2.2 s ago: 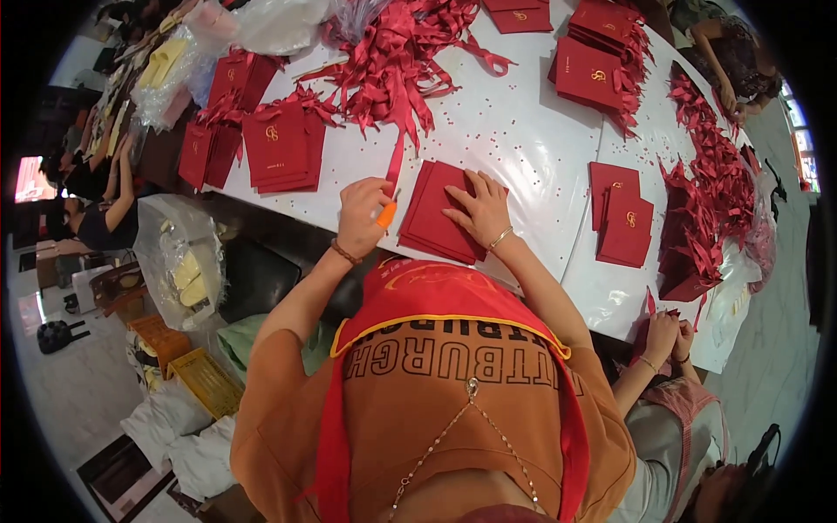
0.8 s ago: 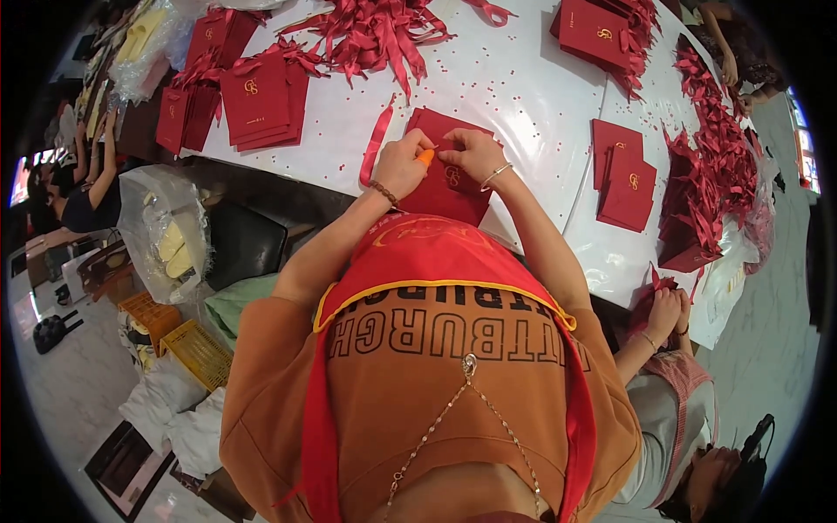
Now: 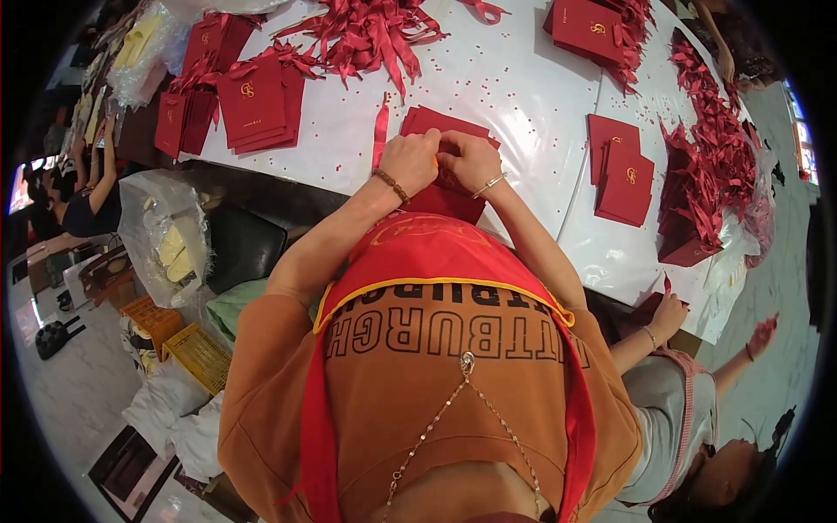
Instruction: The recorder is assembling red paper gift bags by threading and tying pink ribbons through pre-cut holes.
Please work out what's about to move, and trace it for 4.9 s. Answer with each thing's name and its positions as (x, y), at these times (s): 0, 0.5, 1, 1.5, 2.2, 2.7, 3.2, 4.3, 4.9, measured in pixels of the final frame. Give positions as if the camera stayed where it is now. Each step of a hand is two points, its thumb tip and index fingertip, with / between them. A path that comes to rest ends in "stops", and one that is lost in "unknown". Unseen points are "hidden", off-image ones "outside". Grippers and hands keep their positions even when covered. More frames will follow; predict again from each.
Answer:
pink satin ribbon: (379, 136) (382, 129) (386, 178) (395, 162) (406, 146) (425, 126) (396, 154) (398, 159) (433, 173)
left hand: (430, 152)/(428, 145) (435, 151)/(428, 143) (423, 153)/(417, 153) (395, 81)/(385, 89) (427, 124)/(428, 118) (443, 142)/(446, 136) (454, 155)/(457, 152) (458, 161)/(460, 149) (456, 143)/(452, 137)
right hand: (440, 154)/(438, 140) (437, 158)/(440, 141) (442, 169)/(441, 161) (448, 159)/(449, 151) (441, 154)/(445, 137) (466, 161)/(473, 148) (465, 163)/(473, 151) (469, 167)/(474, 156) (467, 171)/(469, 161)

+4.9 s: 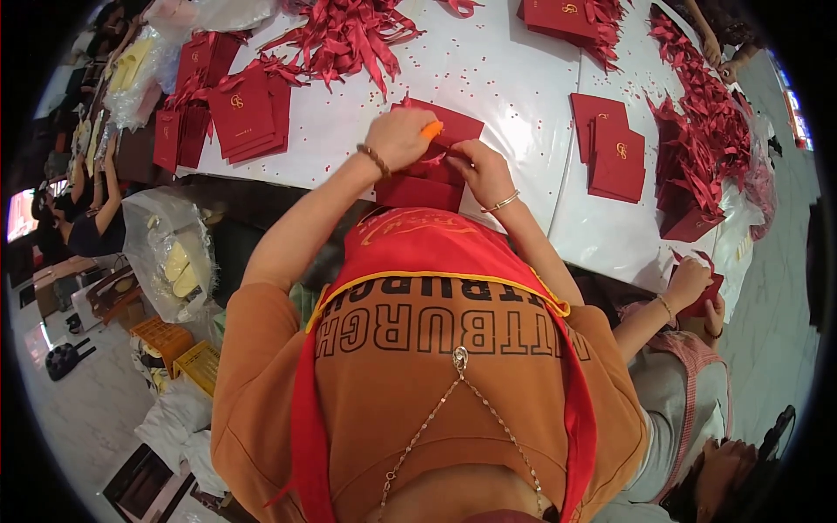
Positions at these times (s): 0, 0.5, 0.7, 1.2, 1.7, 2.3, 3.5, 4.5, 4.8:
red paper gift bag: (421, 180) (418, 178) (415, 178) (414, 181) (415, 173) (434, 161) (429, 179) stops
pink satin ribbon: (418, 165) (414, 164) (406, 171) (407, 167) (429, 127) (455, 97) (428, 105) (435, 104) (434, 106)
pink satin ribbon: hidden hidden hidden hidden hidden hidden (362, 102) (364, 115) (363, 121)
left hand: (438, 132)/(434, 128) (443, 145)/(437, 146) (448, 127)/(443, 132) (437, 142)/(435, 144) (423, 76)/(425, 83) (409, 115)/(414, 112) (399, 132)/(407, 135) (412, 136)/(414, 132) (420, 143)/(420, 135)
right hand: (451, 160)/(453, 149) (447, 161)/(451, 152) (445, 164)/(447, 155) (444, 163)/(446, 155) (448, 172)/(450, 162) (487, 124)/(484, 121) (424, 142)/(428, 124) stops

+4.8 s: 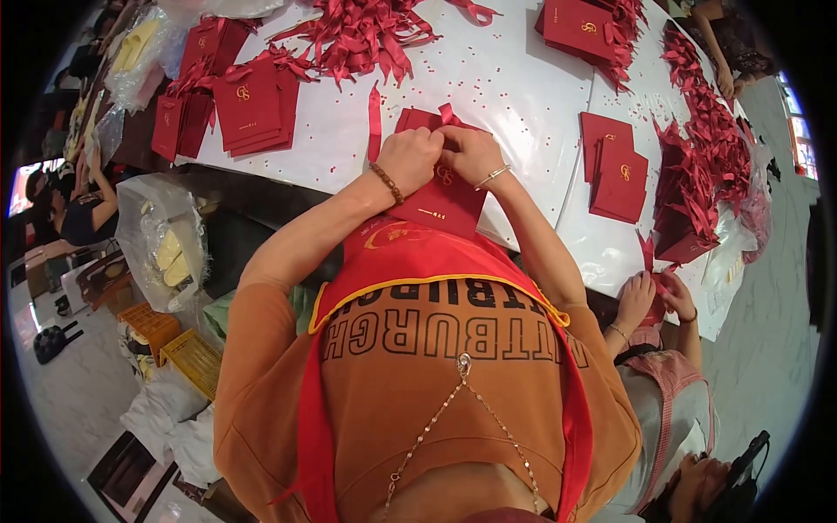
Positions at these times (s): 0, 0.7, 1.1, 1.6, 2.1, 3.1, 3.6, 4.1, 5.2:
pink satin ribbon: (447, 115) (450, 120) (444, 120) (437, 120) (436, 120) (433, 120) (432, 120) hidden (420, 123)
pink satin ribbon: (374, 124) (391, 161) (388, 163) (400, 149) (400, 162) (405, 136) (411, 135) (410, 139) (428, 160)
left hand: (429, 152)/(430, 144) (428, 131)/(419, 131) (435, 127)/(430, 130) (377, 94)/(359, 99) (429, 119)/(437, 119) (452, 154)/(458, 148) (456, 156)/(457, 152) (454, 156)/(458, 136) (422, 95)/(419, 95)
right hand: (438, 153)/(438, 139) (438, 157)/(442, 146) (429, 166)/(429, 158) (433, 153)/(438, 139) (429, 155)/(431, 140) (466, 161)/(472, 150) (466, 162)/(470, 150) (467, 163)/(468, 150) (457, 166)/(458, 155)

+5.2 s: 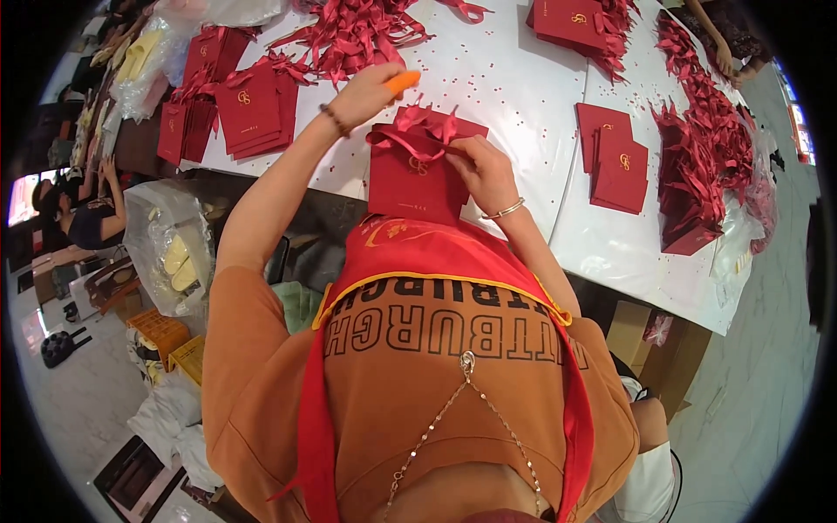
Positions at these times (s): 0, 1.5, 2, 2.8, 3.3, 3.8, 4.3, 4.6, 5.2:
red paper gift bag: (417, 178) (401, 175) (398, 160) (262, 101) (249, 101) stops
pink satin ribbon: (413, 118) (403, 96) (406, 98) hidden hidden hidden hidden hidden hidden
pink satin ribbon: (416, 148) (398, 141) (410, 113) (249, 70) (249, 63) stops
pink satin ribbon: hidden hidden hidden hidden hidden (386, 71) (390, 59) (351, 18) (385, 117)
left hand: (414, 91)/(412, 92) (406, 50)/(408, 54) (389, 125)/(377, 104) (246, 97)/(250, 78) (264, 57)/(267, 45) (396, 92)/(399, 90) (383, 44)/(385, 38) outside (409, 126)/(410, 118)
right hand: (452, 159)/(452, 148) (430, 166)/(437, 130) (432, 132)/(445, 120) (438, 138)/(438, 131) (432, 144)/(441, 117) (418, 164)/(432, 125) (416, 168)/(428, 129) (422, 157)/(426, 137) (440, 147)/(443, 136)

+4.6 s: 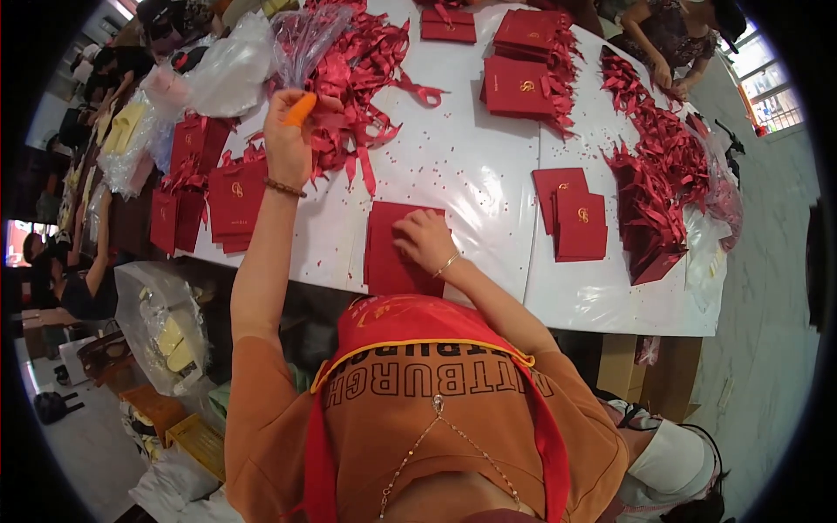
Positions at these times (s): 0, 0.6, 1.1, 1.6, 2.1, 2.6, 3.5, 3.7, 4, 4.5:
red paper gift bag: (405, 248) (411, 256) (414, 259) stops
pink satin ribbon: (327, 124) (363, 211) stops
left hand: (309, 101)/(311, 95) (385, 217)/(385, 210) (402, 229)/(404, 226) (399, 232)/(398, 228) (393, 231)/(392, 229) (392, 231)/(391, 229) (399, 238)/(397, 231) (391, 237)/(393, 230) stops
right hand: (399, 244)/(401, 225) (414, 232)/(416, 221) (415, 233)/(414, 217) (415, 231)/(413, 219) (410, 238)/(405, 219) stops

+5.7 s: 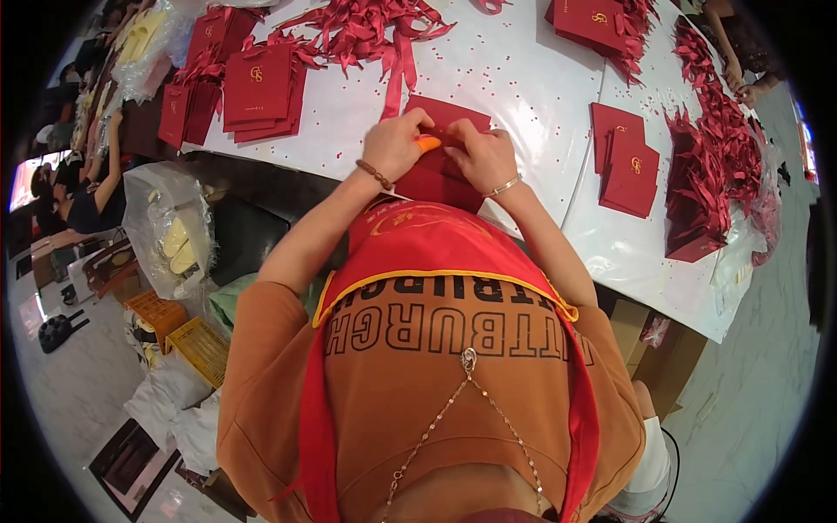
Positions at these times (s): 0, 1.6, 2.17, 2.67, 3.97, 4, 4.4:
pink satin ribbon: (392, 99) (408, 140) (407, 148) (397, 131) stops
left hand: (429, 135)/(426, 125) (386, 75)/(390, 72) (438, 126)/(443, 123) (450, 139)/(450, 127) (451, 149)/(450, 145) (451, 148)/(451, 143) (451, 148)/(456, 130)
right hand: (450, 148)/(452, 138) (450, 151)/(451, 135) (473, 155)/(476, 141) (469, 150)/(473, 140) stops

